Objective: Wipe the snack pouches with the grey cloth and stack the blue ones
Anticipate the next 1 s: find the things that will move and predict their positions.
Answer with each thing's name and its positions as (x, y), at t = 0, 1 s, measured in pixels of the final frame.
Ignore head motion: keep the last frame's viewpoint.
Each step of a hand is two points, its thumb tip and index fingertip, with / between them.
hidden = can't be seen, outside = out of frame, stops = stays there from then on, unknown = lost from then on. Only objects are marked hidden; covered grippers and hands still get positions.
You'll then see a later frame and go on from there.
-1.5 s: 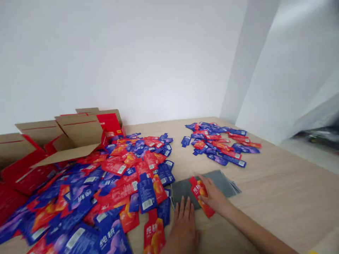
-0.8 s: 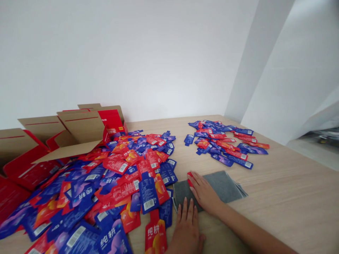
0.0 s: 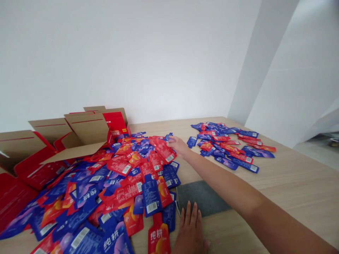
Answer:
blue snack pouch: (227, 162) (219, 161)
right hand: (168, 145)/(168, 137) (222, 166)/(220, 158)

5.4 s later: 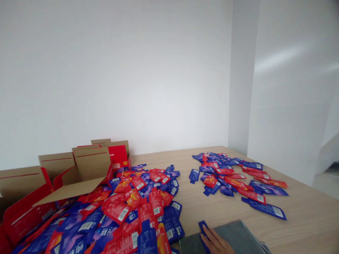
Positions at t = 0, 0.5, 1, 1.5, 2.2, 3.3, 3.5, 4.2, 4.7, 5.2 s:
blue snack pouch: (206, 233) (206, 247) (206, 234) (206, 227) (131, 206) stops
blue snack pouch: (266, 208) (266, 208) (266, 208) (266, 208) (266, 208) (211, 233) (229, 227) (225, 233) outside (211, 239)
right hand: (210, 249)/(200, 234) outside/(199, 243) outside/(197, 236) (212, 242)/(201, 224) (220, 198)/(216, 189) (211, 252)/(203, 232) (224, 240)/(217, 222) (226, 249)/(217, 230) (207, 249)/(198, 230) (213, 248)/(207, 228)

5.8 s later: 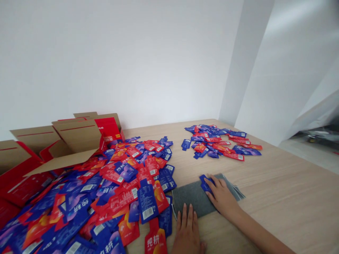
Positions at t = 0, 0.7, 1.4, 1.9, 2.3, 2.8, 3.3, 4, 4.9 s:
blue snack pouch: (207, 186) (193, 189) (197, 180) (200, 202) (193, 183) (195, 188) (175, 188) (183, 186) (166, 181)
left hand: (204, 242)/(196, 212) (202, 240)/(195, 212) (203, 240)/(195, 213) (197, 239)/(195, 212) (199, 238)/(195, 213) (203, 241)/(196, 213) (193, 228)/(195, 214) (193, 225)/(195, 215) (191, 224)/(193, 214)
right hand: (208, 189)/(203, 178) (198, 194)/(189, 184) (202, 189)/(194, 180) (202, 198)/(194, 186) (193, 196)/(188, 184) (198, 188)/(195, 174) (168, 170)/(167, 167) (180, 180)/(177, 179) (204, 156)/(198, 152)

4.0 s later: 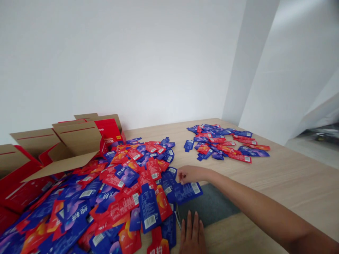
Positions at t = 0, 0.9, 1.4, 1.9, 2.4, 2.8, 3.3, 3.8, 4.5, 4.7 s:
blue snack pouch: (188, 191) (170, 185) stops
blue snack pouch: (204, 155) (205, 156) (200, 160) (195, 161) (193, 197) (206, 186) (207, 187) (215, 201) (210, 186) (201, 191)
left hand: (199, 233)/(201, 222) (197, 233)/(199, 221) (200, 239)/(200, 220) (196, 229)/(200, 221) (196, 231)/(199, 219) (197, 229)/(201, 221) (204, 243)/(200, 220) (200, 235)/(200, 220) (197, 232)/(200, 221) (198, 231)/(200, 221)
right hand: (185, 185)/(181, 184) (209, 158)/(202, 154) (202, 166)/(196, 159) (198, 162)/(196, 160) (195, 206)/(187, 194) (203, 195)/(198, 184) (206, 196)/(200, 184) (215, 193)/(210, 183) (206, 198)/(200, 186) (202, 205)/(195, 192)

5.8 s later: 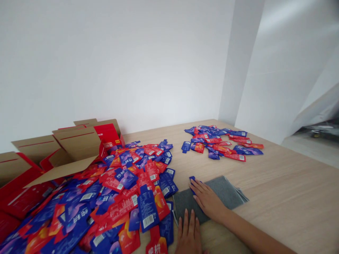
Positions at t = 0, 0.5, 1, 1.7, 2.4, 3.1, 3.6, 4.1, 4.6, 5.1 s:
blue snack pouch: (194, 186) (198, 198) (191, 190) (172, 167) (139, 169) stops
blue snack pouch: (213, 155) (213, 155) (213, 155) (213, 155) (212, 154) (191, 171) (198, 194) (204, 182) (203, 187) (205, 196)
right hand: (195, 196)/(188, 186) (203, 203)/(192, 193) (194, 199)/(189, 188) (172, 167)/(167, 155) (207, 161)/(206, 157) (194, 173)/(193, 160) (203, 191)/(198, 180) (202, 193)/(197, 181) (203, 201)/(196, 188) (207, 193)/(201, 180)

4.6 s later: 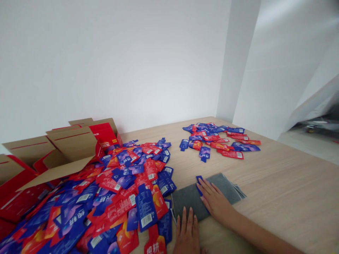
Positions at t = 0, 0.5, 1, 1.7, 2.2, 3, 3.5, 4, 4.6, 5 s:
blue snack pouch: (201, 186) (202, 195) (193, 189) (206, 187) (211, 197) (190, 191) (200, 204) (211, 190) (198, 175) (166, 163)
left hand: (200, 243)/(196, 217) (199, 244)/(196, 216) (194, 239)/(195, 216) (201, 243)/(196, 216) (202, 245)/(196, 215) (202, 244)/(197, 216) (196, 242)/(197, 215) (198, 243)/(196, 216) (197, 244)/(196, 216) (198, 236)/(197, 216)
right hand: (201, 199)/(194, 186) (205, 191)/(198, 178) (194, 199)/(188, 187) (206, 197)/(200, 185) (213, 194)/(208, 175) (193, 199)/(187, 187) (202, 224)/(194, 204) (217, 198)/(212, 183) (207, 178)/(197, 169) (172, 158)/(169, 149)

